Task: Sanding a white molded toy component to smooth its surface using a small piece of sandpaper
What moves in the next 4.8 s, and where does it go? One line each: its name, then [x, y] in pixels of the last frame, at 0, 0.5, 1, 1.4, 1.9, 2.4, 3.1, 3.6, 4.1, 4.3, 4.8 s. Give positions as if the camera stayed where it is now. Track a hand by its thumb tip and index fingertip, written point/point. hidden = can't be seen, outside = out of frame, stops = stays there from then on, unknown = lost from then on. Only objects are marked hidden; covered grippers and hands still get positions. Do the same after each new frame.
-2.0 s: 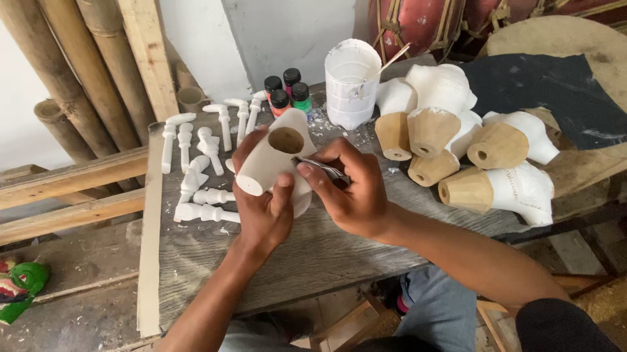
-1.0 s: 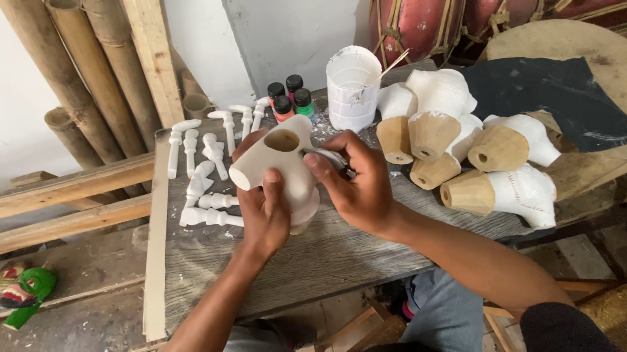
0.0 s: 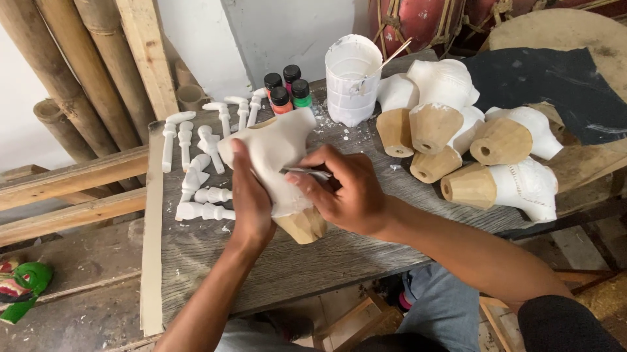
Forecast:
small folded gray sandpaper: [306, 173] [327, 151] [332, 147] [319, 155] [299, 173] [302, 168] [292, 185] [295, 178] [295, 176] [297, 170] [301, 162]
left hand: [235, 134]/[280, 138] [313, 153]/[302, 161] [309, 153]/[299, 162] [285, 161]/[290, 176] [243, 139]/[275, 144] [249, 145]/[271, 132] [247, 137]/[269, 137] [253, 148]/[268, 139] [245, 147]/[260, 136] [247, 155]/[259, 142] [254, 143]/[261, 142]
right hand: [292, 173]/[297, 171] [320, 148]/[326, 147] [317, 142]/[327, 143] [308, 154]/[322, 154] [296, 173]/[294, 168] [300, 170]/[305, 165] [292, 186]/[289, 180] [287, 182]/[294, 176] [292, 180]/[296, 172] [292, 176]/[297, 170] [294, 167]/[302, 162]

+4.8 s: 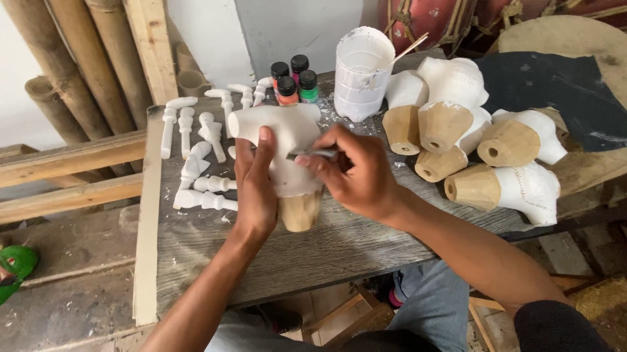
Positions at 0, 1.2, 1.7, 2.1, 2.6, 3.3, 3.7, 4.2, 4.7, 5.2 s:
small folded gray sandpaper: [312, 154] [318, 150] [308, 162] [309, 160] [302, 176] [304, 167] [304, 174] [307, 161] [311, 155] [312, 159]
left hand: [266, 132]/[271, 132] [253, 132]/[274, 134] [257, 123]/[256, 133] [261, 120]/[271, 130] [257, 118]/[263, 123] [258, 119]/[275, 143] [263, 128]/[278, 141] [261, 131]/[281, 134] [259, 118]/[309, 129] [250, 112]/[305, 124]
right hand: [305, 159]/[313, 154] [312, 155]/[324, 154] [300, 165]/[308, 162] [305, 162]/[316, 160] [296, 179]/[304, 172] [301, 163]/[305, 164] [301, 174]/[299, 172] [307, 164]/[305, 162] [309, 156]/[310, 153] [305, 165]/[306, 159]

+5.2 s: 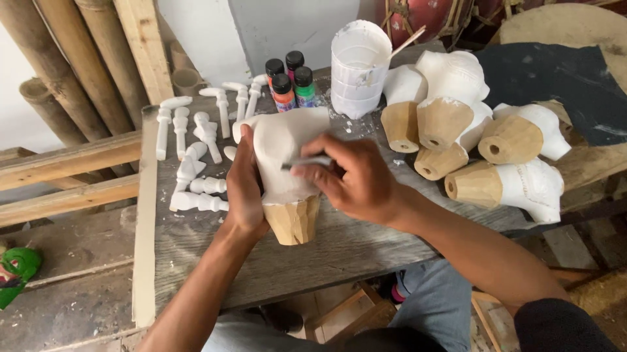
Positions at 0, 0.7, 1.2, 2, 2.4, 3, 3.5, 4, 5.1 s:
white-painted wooden puppet torso: [286, 169] [288, 171] [285, 170] [290, 174] [287, 171] [290, 175] [288, 171] [291, 174] [302, 169]
small folded gray sandpaper: [306, 163] [307, 164] [300, 170] [308, 156] [302, 167] [302, 178] [302, 173] [306, 165] [348, 125]
left hand: [241, 116]/[299, 127] [242, 120]/[297, 142] [248, 123]/[297, 137] [256, 122]/[303, 135] [252, 122]/[301, 138] [258, 127]/[304, 144] [250, 123]/[304, 141] [255, 121]/[303, 143] [348, 184]/[313, 155]
right hand: [299, 170]/[300, 163] [300, 168]/[298, 163] [296, 170]/[292, 167] [299, 157]/[300, 153] [292, 171]/[290, 165] [292, 180]/[292, 174] [295, 174]/[293, 168] [299, 167]/[296, 162] [344, 123]/[346, 125]

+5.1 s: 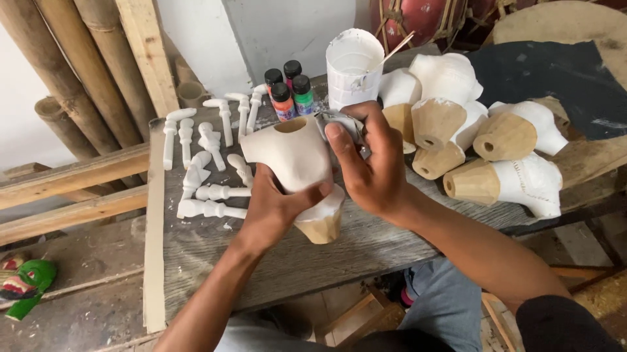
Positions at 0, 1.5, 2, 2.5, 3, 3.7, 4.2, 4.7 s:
small folded gray sandpaper: [339, 127] [296, 185] [300, 168] [291, 189] [302, 165] [299, 170] [299, 164] [306, 155]
left hand: [343, 184]/[310, 158] [270, 138]/[304, 151] [270, 135]/[306, 147] [273, 140]/[307, 156] [273, 143]/[306, 155] [256, 136]/[301, 143] [251, 128]/[294, 132] [254, 134]/[300, 135]
right hand: [335, 126]/[338, 127] [293, 179]/[285, 175] [302, 170]/[290, 164] [293, 185]/[286, 179] [306, 164]/[295, 155] [299, 171]/[291, 166] [296, 166]/[295, 161] [302, 160]/[309, 155]

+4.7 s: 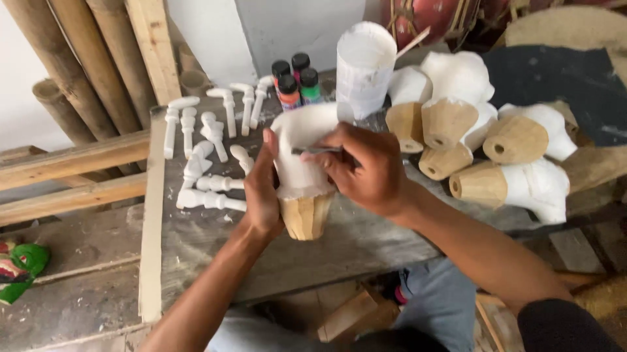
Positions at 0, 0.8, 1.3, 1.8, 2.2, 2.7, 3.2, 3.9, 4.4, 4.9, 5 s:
white-painted wooden puppet torso: [302, 166] [298, 162] [297, 165] [298, 164] [300, 163] [303, 165] [296, 151] [291, 157] [293, 154] [309, 166] [309, 168]
small folded gray sandpaper: [315, 151] [312, 154] [310, 161] [297, 187] [298, 179] [315, 159] [315, 161] [319, 150] [313, 159] [333, 132] [331, 140]
left hand: [262, 126]/[308, 130] [257, 127]/[305, 131] [260, 121]/[309, 128] [273, 141]/[294, 156] [268, 134]/[305, 144] [275, 134]/[322, 137] [282, 127]/[307, 140] [291, 121]/[307, 133] [277, 127]/[304, 129] [310, 134]/[319, 134] [301, 131]/[319, 136]
right hand: [312, 155]/[318, 151] [308, 156]/[309, 161] [310, 162]/[310, 165] [305, 172]/[299, 181] [311, 171]/[301, 181] [323, 162]/[313, 157] [315, 160]/[317, 156] [306, 161]/[318, 160] [303, 166]/[315, 163] [328, 132]/[345, 141] [322, 144]/[341, 149]

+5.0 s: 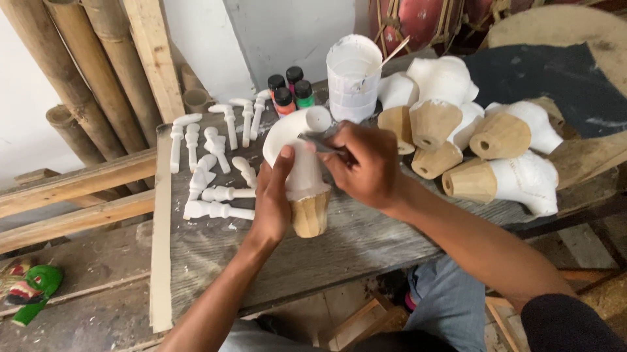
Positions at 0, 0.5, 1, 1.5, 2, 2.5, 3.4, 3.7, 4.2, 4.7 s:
white-painted wooden puppet torso: [303, 168] [305, 171] [314, 173] [317, 172] [305, 165] [310, 171] [296, 156] stops
small folded gray sandpaper: [322, 143] [326, 144] [334, 139] [336, 137] [332, 133] [336, 141] [334, 155] [333, 150] stops
left hand: [292, 134]/[311, 139] [302, 139]/[320, 145] [305, 143]/[317, 149] [311, 144]/[321, 145] [294, 143]/[309, 151] [297, 143]/[309, 145] [296, 149]/[277, 135] [304, 155]/[276, 138] [299, 153]/[272, 139] [302, 151]/[267, 140]
right hand: [314, 147]/[332, 151] [312, 143]/[342, 154] [319, 135]/[347, 155] [322, 132]/[350, 150] [317, 132]/[334, 136] [320, 136]/[346, 149] [322, 143]/[329, 147] [330, 138]/[330, 149] [329, 140]/[329, 147] [326, 138]/[326, 145]

